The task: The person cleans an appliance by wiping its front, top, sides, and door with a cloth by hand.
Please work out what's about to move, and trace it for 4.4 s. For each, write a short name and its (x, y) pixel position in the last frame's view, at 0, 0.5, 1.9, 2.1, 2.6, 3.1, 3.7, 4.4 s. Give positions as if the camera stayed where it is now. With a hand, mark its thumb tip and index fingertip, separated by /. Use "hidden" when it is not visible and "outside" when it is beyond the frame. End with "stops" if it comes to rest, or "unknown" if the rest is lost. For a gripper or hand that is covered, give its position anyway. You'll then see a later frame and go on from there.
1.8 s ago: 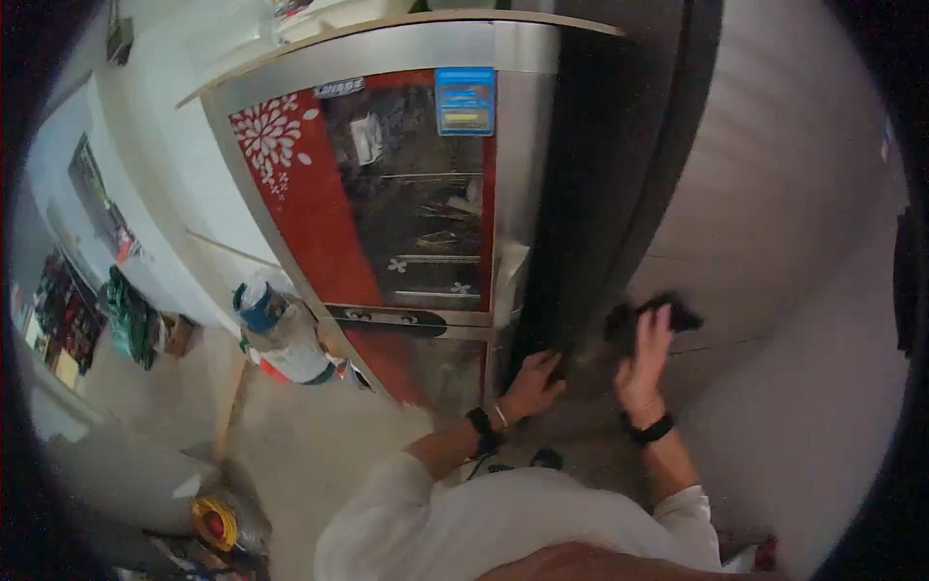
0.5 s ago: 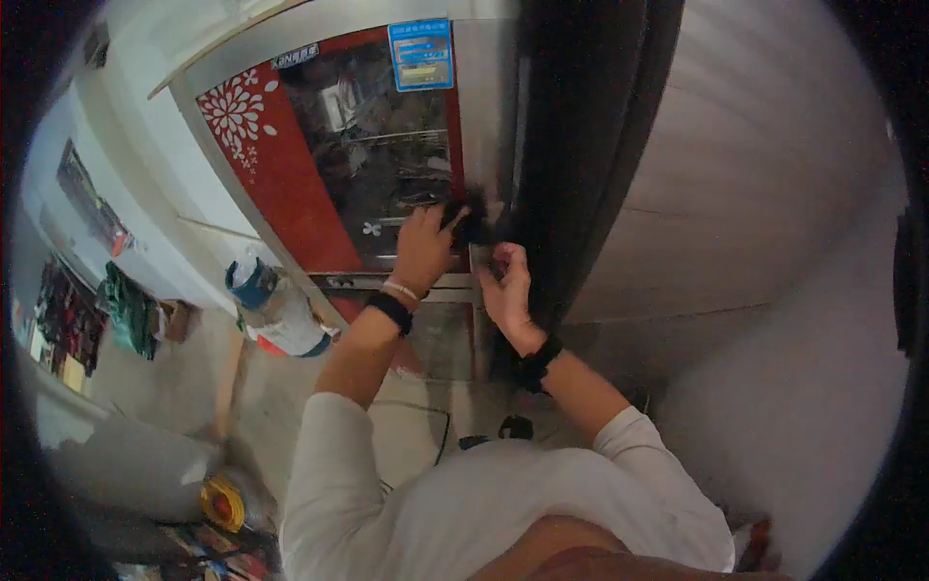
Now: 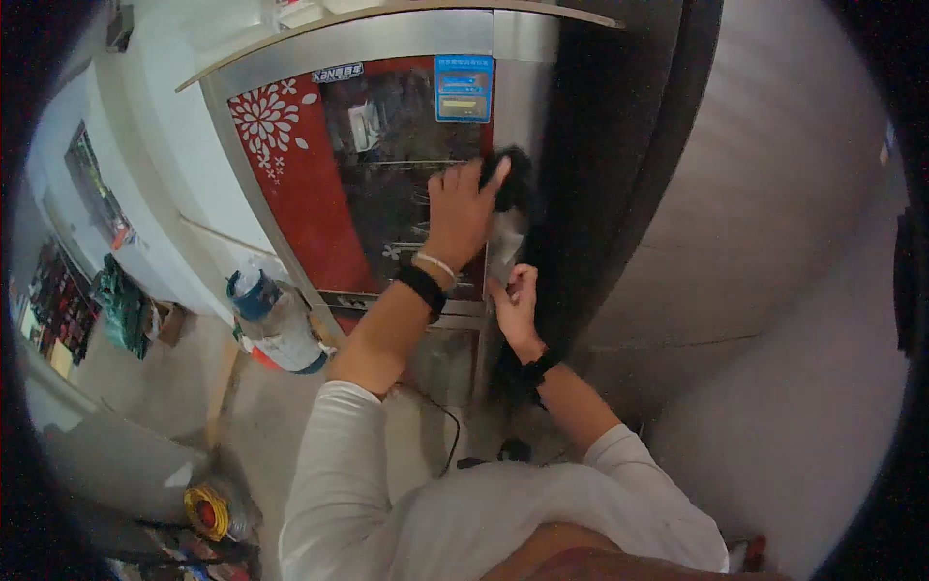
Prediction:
black cleaning cloth: (507, 179) (507, 95) (491, 56) (495, 39) (421, 46) (316, 71) (241, 78) (247, 79)
left hand: (482, 195)/(504, 158) (479, 120)/(504, 76) (457, 67)/(482, 28) (464, 53)/(490, 13) (391, 60)/(409, 23) (343, 90)/(313, 81) (252, 89)/(227, 71) (255, 93)/(234, 72)

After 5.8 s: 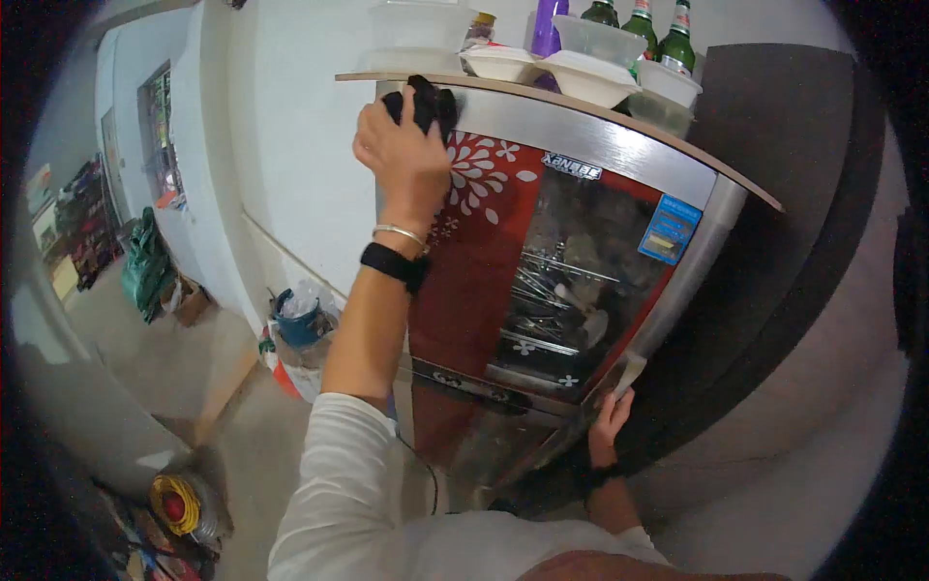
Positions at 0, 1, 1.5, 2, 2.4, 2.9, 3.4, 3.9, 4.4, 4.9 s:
black cleaning cloth: (425, 107) (394, 299) (400, 142) (409, 320) (509, 255) (391, 168) (550, 324) (665, 265) (591, 210) (569, 364)
left hand: (435, 126)/(409, 90) (394, 303)/(382, 287) (407, 151)/(375, 136) (438, 331)/(398, 306) (530, 284)/(500, 238) (415, 185)/(387, 174) (544, 339)/(554, 317) (646, 294)/(651, 257) (593, 233)/(581, 205) (564, 383)/(582, 369)

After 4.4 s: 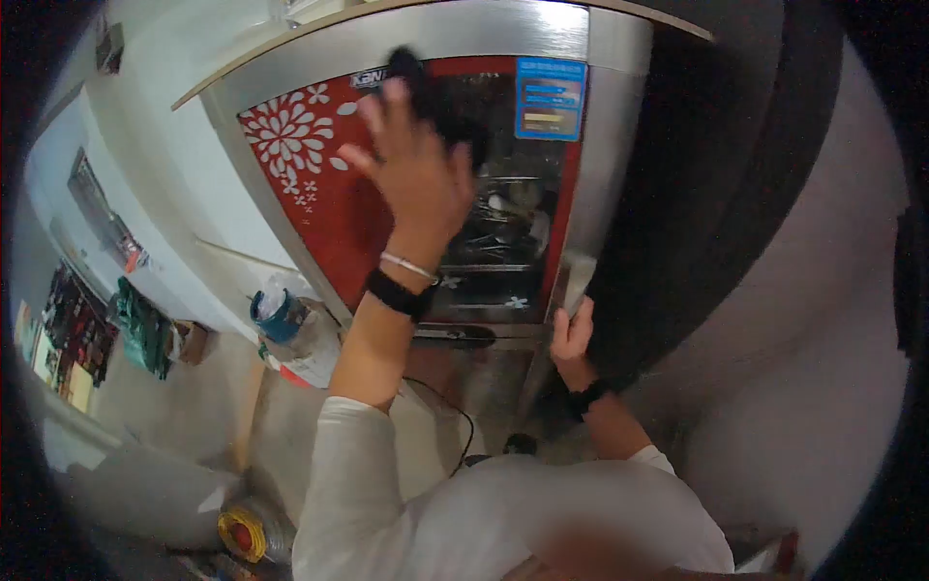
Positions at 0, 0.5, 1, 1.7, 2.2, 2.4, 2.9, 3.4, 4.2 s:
black cleaning cloth: (440, 113) (508, 286) (477, 322) (536, 206) (554, 290) (544, 314) (573, 272) (566, 291) (545, 349)
left hand: (454, 138)/(424, 113) (508, 308)/(524, 288) (465, 322)/(484, 295) (298, 231)/(257, 203) stops
right hand: (566, 309)/(575, 292) (559, 314)/(570, 296) (469, 338)/(495, 310) (525, 230)/(538, 206) (520, 273)/(549, 283) (510, 307)/(540, 311) (558, 290)/(586, 280) (558, 315)/(584, 288) (562, 343)/(574, 339)

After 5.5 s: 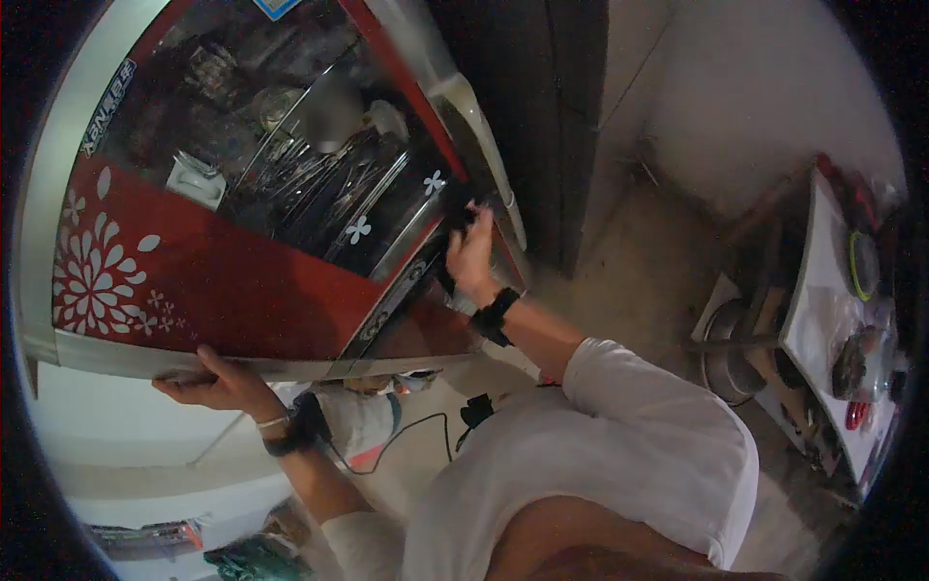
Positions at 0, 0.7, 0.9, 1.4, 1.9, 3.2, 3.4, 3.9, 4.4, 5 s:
black cleaning cloth: (457, 225) (381, 308) (374, 322) (404, 300) (408, 286) (404, 293) (408, 288) (391, 311) (428, 272) (427, 278)
left hand: (198, 341)/(156, 380) (200, 344)/(158, 377) (201, 343)/(157, 376) (200, 344)/(156, 380) (202, 343)/(157, 379) (200, 342)/(159, 379) (202, 342)/(158, 376) (225, 357)/(168, 375) (225, 358)/(171, 370) (220, 352)/(166, 373)
right hand: (450, 232)/(469, 200) (408, 319)/(398, 303) (398, 328)/(393, 318) (418, 309)/(416, 285) (419, 301)/(416, 273) (401, 302)/(411, 281) (402, 289)/(411, 272) (387, 308)/(391, 294) (426, 260)/(426, 254) (422, 266)/(424, 256)

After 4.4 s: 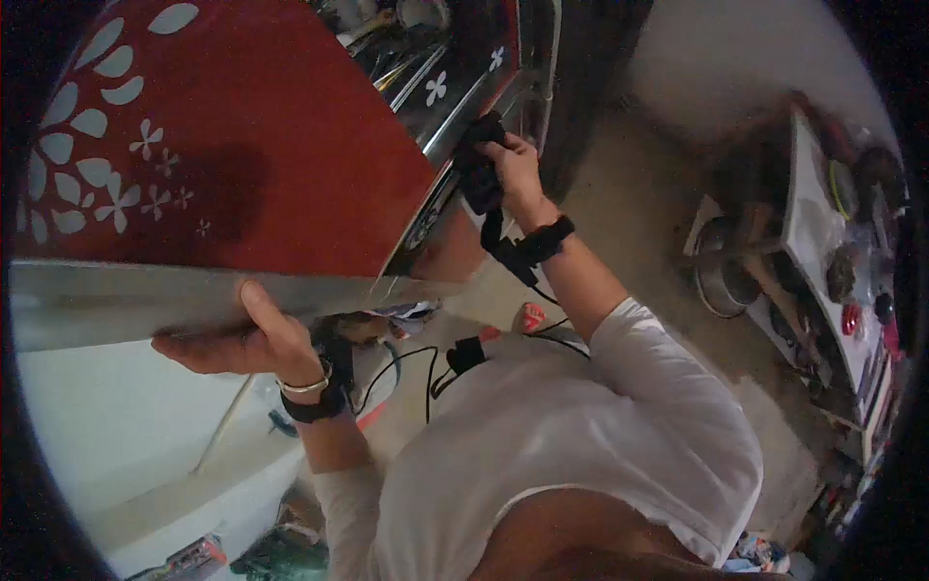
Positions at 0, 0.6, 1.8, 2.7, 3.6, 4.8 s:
black cleaning cloth: (479, 163) (477, 170) (466, 167) (474, 161) (427, 225) (460, 214)
right hand: (478, 148)/(474, 143) (472, 156)/(471, 147) (457, 159)/(463, 150) (468, 160)/(473, 142) (438, 238)/(434, 214) (459, 217)/(460, 197)

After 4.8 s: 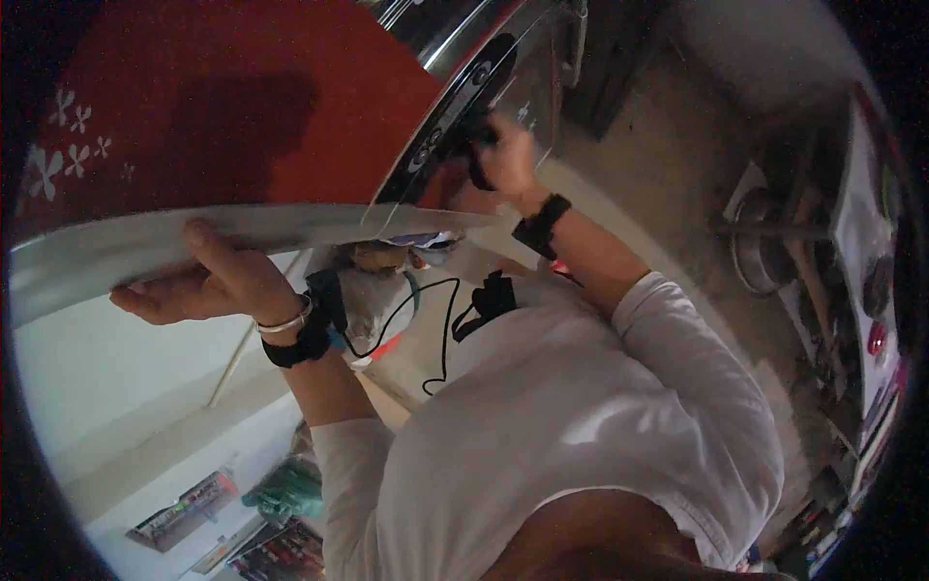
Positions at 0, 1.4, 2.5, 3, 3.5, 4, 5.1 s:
black cleaning cloth: (473, 142) (556, 21) (559, 16) (574, 53) (553, 96) (564, 99) (591, 63)
left hand: (194, 213)/(117, 288) (186, 203)/(112, 285) (189, 232)/(121, 290) (194, 234)/(125, 289) (187, 232)/(123, 294) (190, 236)/(124, 298) (207, 222)/(143, 291)
right hand: (471, 145)/(474, 124) (560, 23)/(567, 12) (542, 26)/(562, 21) (620, 29)/(630, 21) (588, 65)/(574, 61) (585, 56)/(568, 54) (602, 16)/(590, 28)

